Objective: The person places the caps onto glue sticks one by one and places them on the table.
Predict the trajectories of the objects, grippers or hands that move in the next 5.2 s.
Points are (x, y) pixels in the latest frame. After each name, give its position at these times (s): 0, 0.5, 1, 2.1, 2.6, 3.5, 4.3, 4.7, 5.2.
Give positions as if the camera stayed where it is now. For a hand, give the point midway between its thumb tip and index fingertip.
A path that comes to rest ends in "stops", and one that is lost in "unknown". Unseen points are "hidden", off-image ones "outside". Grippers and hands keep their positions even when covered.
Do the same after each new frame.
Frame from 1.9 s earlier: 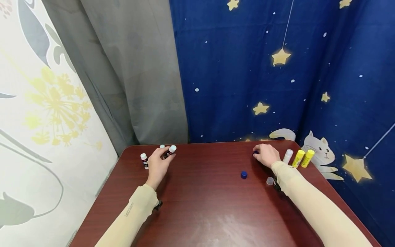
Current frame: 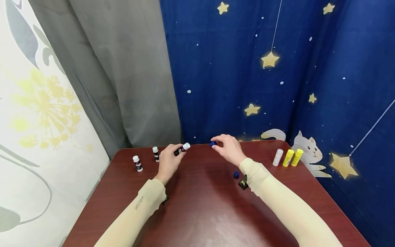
dark blue glue stick: (182, 150) (189, 151) (189, 151) (192, 150) (192, 151) (193, 152) (194, 153) (193, 153) (197, 150)
blue glue stick cap: (213, 143) (210, 144) (207, 143) (203, 145) (200, 147) (199, 149) (199, 150) (198, 150) (204, 144)
left hand: (181, 149) (188, 150) (188, 150) (191, 150) stops
right hand: (208, 144) (206, 144) (203, 143) (199, 145) (197, 146) (196, 149) (195, 151) (194, 150) (200, 143)

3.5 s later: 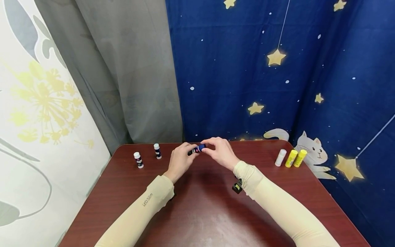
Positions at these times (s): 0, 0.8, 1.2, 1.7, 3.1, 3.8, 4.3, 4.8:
dark blue glue stick: (195, 150) (196, 151) (195, 151) (199, 148) (253, 148) (269, 158) stops
blue glue stick cap: (201, 147) (201, 149) (200, 147) (206, 142) (257, 141) (271, 149) stops
left hand: (195, 150) (195, 152) (194, 152) (192, 151) (182, 155) stops
right hand: (198, 147) (197, 149) (196, 148) (202, 141) (253, 140) (266, 149) (268, 151) (269, 152)

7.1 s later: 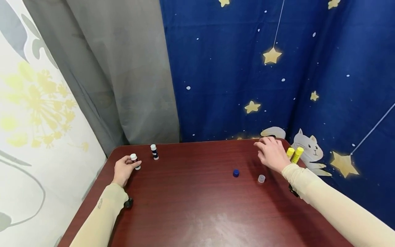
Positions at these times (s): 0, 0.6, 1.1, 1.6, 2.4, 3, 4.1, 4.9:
dark blue glue stick: (136, 162) (133, 159) (133, 147) (142, 145) (152, 145) (157, 143) (175, 143) (186, 141)
blue glue stick cap: (236, 173) (236, 173) (236, 173) (236, 173) (237, 173) (233, 157) (223, 138) (213, 132)
left hand: (134, 160) (131, 159) (132, 148) (140, 146) (149, 146) (155, 144) (172, 144) (183, 141)
right hand: (253, 149) (248, 150) (238, 157) (231, 169) (232, 174) (228, 157) (219, 138) (209, 132)

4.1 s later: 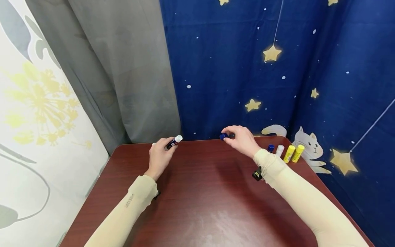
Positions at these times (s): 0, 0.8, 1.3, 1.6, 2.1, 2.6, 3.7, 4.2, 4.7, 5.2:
dark blue glue stick: (175, 142) (186, 140) (193, 141) (194, 141) (194, 142) (195, 142) (197, 143) (199, 144) (194, 141) (196, 138)
blue glue stick cap: (223, 137) (212, 131) (207, 131) (205, 134) (203, 136) (202, 138) (203, 139) (204, 141) (199, 136) (205, 131)
left hand: (173, 142) (184, 140) (191, 140) (192, 140) (191, 141) (192, 142) (195, 142) (196, 144) (192, 140) (183, 143)
right hand: (219, 136) (209, 130) (204, 131) (202, 133) (199, 136) (198, 138) (200, 139) (200, 141) (195, 137) (201, 131)

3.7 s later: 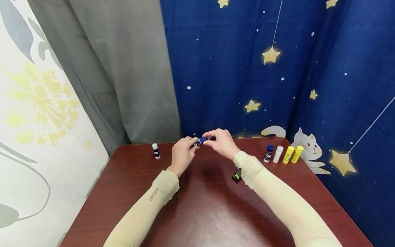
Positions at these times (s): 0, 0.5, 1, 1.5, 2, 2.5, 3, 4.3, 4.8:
dark blue glue stick: (197, 143) (199, 145) (195, 141) (195, 138) (213, 132) (233, 131) (248, 138) (258, 154) (258, 155)
blue glue stick cap: (203, 140) (204, 141) (199, 137) (205, 131) (224, 125) (241, 125) (253, 131) (261, 147) (261, 148)
left hand: (195, 143) (196, 145) (192, 141) (183, 143) (180, 148) (179, 151) (180, 151) (181, 153) (178, 150)
right hand: (199, 140) (200, 142) (195, 137) (201, 132) (219, 125) (237, 125) (249, 131) (257, 147) (255, 147)

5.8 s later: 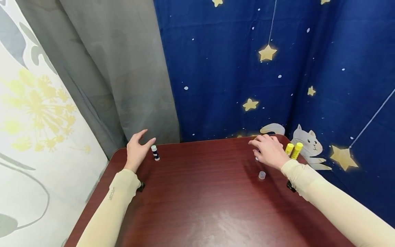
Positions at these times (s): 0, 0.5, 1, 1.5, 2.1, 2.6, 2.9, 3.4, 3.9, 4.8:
dark blue glue stick: (156, 153) (156, 153) (156, 153) (156, 151) (150, 146) (155, 146) (155, 147) (156, 144) (161, 142) (177, 143)
clear plastic cap: (262, 175) (262, 175) hidden hidden hidden (262, 175) (262, 175) (260, 165) (252, 147) (225, 138)
left hand: (147, 135) (149, 142) (153, 148) (153, 149) (149, 143) (152, 142) (153, 144) (155, 142) (160, 140) (179, 144)
right hand: (248, 148) (249, 160) (250, 166) (251, 168) (254, 170) (258, 175) (258, 175) (255, 164) (247, 147) (221, 138)

